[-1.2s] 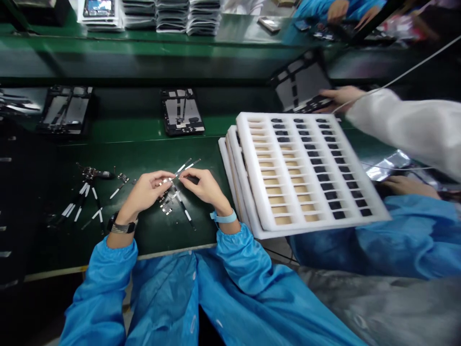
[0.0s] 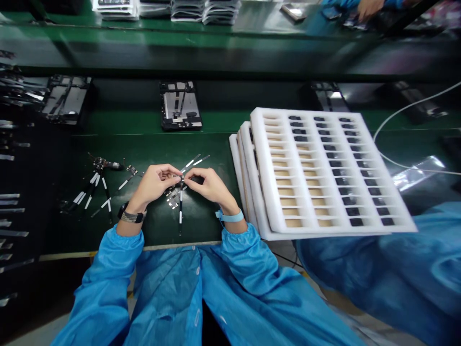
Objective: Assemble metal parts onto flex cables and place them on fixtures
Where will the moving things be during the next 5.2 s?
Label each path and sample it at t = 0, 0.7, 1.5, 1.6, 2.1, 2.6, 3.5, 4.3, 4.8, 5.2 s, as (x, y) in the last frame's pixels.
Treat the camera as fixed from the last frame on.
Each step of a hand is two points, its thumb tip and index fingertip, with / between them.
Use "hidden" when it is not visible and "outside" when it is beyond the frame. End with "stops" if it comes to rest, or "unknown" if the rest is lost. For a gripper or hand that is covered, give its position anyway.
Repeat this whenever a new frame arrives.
black flex cable with white labels: (181, 205) (178, 210) (177, 211) (175, 210) (150, 206) (148, 198) (145, 184) (145, 184) (145, 184) hidden
black flex cable with white labels: hidden hidden hidden hidden (182, 195) (182, 195) (182, 195) (187, 192) (185, 193) (183, 179)
left hand: (185, 180)/(182, 177) (184, 186)/(181, 182) (183, 185)/(180, 181) (181, 185)/(179, 181) (158, 182)/(155, 181) (170, 197)/(168, 191) (180, 201)/(179, 195) (179, 191)/(178, 188) (179, 195)/(178, 189) (176, 174)/(170, 168)
right hand: (185, 181)/(185, 185) (182, 189)/(185, 188) (181, 188)/(184, 187) (180, 188)/(182, 187) (183, 179)/(185, 179) (186, 173)/(189, 174) stops

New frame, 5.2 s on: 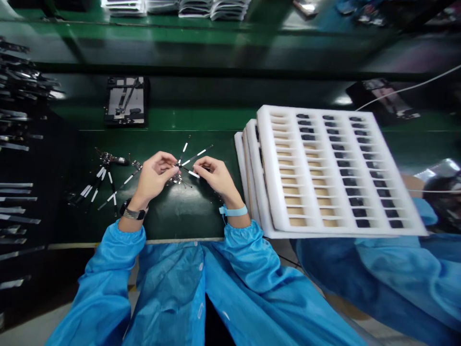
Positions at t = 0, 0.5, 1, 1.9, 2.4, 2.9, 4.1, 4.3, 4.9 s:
black flex cable with white labels: (189, 172) (174, 179) (180, 201) (179, 205) (175, 209) (134, 215) (139, 190) (136, 200) (136, 200)
left hand: (180, 169)/(175, 163) (167, 159)/(167, 155) (185, 179)/(183, 176) (187, 182)/(184, 180) (186, 183)/(184, 180) (147, 186)/(146, 186) (144, 181)/(142, 173) (143, 179)/(142, 173) (147, 173)/(144, 165)
right hand: (192, 166)/(195, 170) (193, 166)/(196, 170) (185, 184)/(187, 185) (184, 187)/(187, 186) (183, 187)/(185, 185) (178, 180)/(175, 180) (189, 170)/(184, 170) (187, 168)/(182, 169) (366, 136)/(351, 138)

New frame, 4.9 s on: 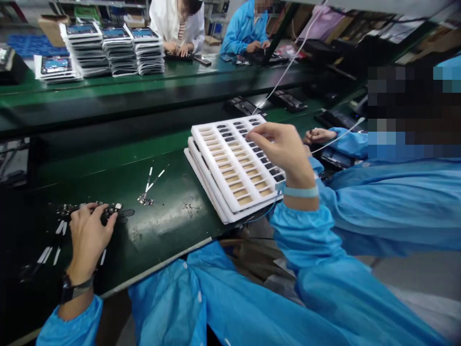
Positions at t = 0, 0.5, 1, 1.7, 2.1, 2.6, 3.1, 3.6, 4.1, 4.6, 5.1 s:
black flex cable with white labels: (149, 179) (149, 179) (149, 179) (151, 181) (131, 187) (134, 176) (131, 176) (132, 175) (143, 179) (151, 189) (157, 184)
small black metal parts: (230, 140) (231, 141) (237, 130) (189, 183) (168, 192) (162, 192) stops
left hand: (115, 211)/(110, 204) (149, 207)/(142, 204) (149, 204)/(144, 203) (149, 202)/(147, 200) (135, 190)/(129, 187) (135, 183)/(134, 181) (133, 184)/(132, 184) (135, 185)/(134, 184) (137, 186)/(133, 185) (150, 192)/(148, 189) (152, 193)/(153, 192)
right hand: (249, 135)/(244, 138) (234, 144)/(231, 141) (233, 138)/(239, 133) (184, 190)/(192, 178) (159, 199)/(165, 190) (153, 190)/(158, 189) (149, 186)/(154, 189) (153, 189)/(156, 190) (154, 186)/(157, 188) (153, 191)/(156, 193) (153, 194)/(156, 196)

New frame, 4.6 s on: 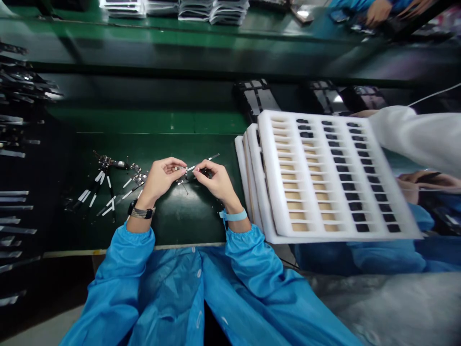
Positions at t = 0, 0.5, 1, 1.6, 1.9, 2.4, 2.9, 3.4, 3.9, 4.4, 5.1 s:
black flex cable with white labels: (190, 168) (197, 165) (199, 165) (198, 165) (198, 165) (200, 166) (194, 144) (232, 88) (218, 100) stops
black flex cable with white labels: hidden hidden hidden hidden hidden hidden (193, 167) (209, 156) (192, 165) (189, 171) (187, 161)
small black metal parts: (205, 173) (202, 175) (201, 176) (191, 183) (190, 184) (196, 185) hidden hidden hidden hidden hidden
left hand: (189, 172)/(186, 168) (190, 174)/(190, 172) (190, 173)/(189, 173) (193, 177)/(189, 176) (195, 178)/(190, 177) (189, 172)/(185, 170) (197, 112)/(191, 107) (236, 91)/(240, 93) (215, 102)/(218, 103) (175, 181)/(172, 173) (178, 168)/(173, 169)
right hand: (193, 172)/(194, 175) (191, 175)/(192, 177) (190, 176)/(191, 179) (188, 182)/(192, 183) (188, 183)/(191, 184) (192, 180)/(190, 177) (208, 162)/(208, 159) (215, 158)/(213, 156) (214, 159)/(219, 150) (205, 167)/(206, 159) (199, 164)/(201, 166)

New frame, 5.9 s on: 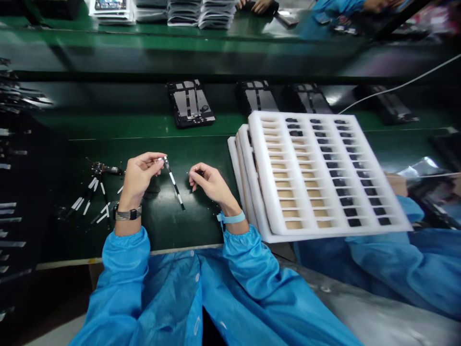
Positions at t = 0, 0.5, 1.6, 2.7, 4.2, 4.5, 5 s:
black flex cable with white labels: (173, 181) (185, 198) (176, 203) (177, 204) hidden (207, 118) (203, 108)
left hand: (166, 162)/(167, 157) (181, 174)/(183, 171) (182, 181)/(185, 180) (184, 183)/(185, 181) unknown
right hand: (189, 173)/(191, 176) (186, 175)/(188, 178) (183, 185)/(187, 188) (183, 186)/(188, 187) (208, 155)/(208, 157) (208, 154)/(209, 158) (200, 157)/(202, 159)

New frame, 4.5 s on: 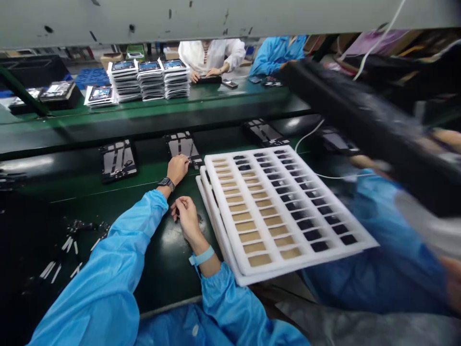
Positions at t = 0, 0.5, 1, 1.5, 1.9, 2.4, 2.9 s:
black flex cable with white labels: (189, 160) (184, 152) (180, 152) (174, 149) stops
left hand: (187, 163)/(190, 164) (182, 160)/(183, 159) (185, 167)/(186, 159) (184, 162)/(180, 159) (131, 187)/(131, 184) (110, 257)/(113, 247) (94, 256)/(94, 251)
right hand: (175, 200)/(179, 201) (169, 203)/(173, 204) (168, 204)/(171, 205) (170, 204)/(171, 205) (166, 210)/(167, 211) (158, 219)/(161, 219) (156, 223)/(162, 223)

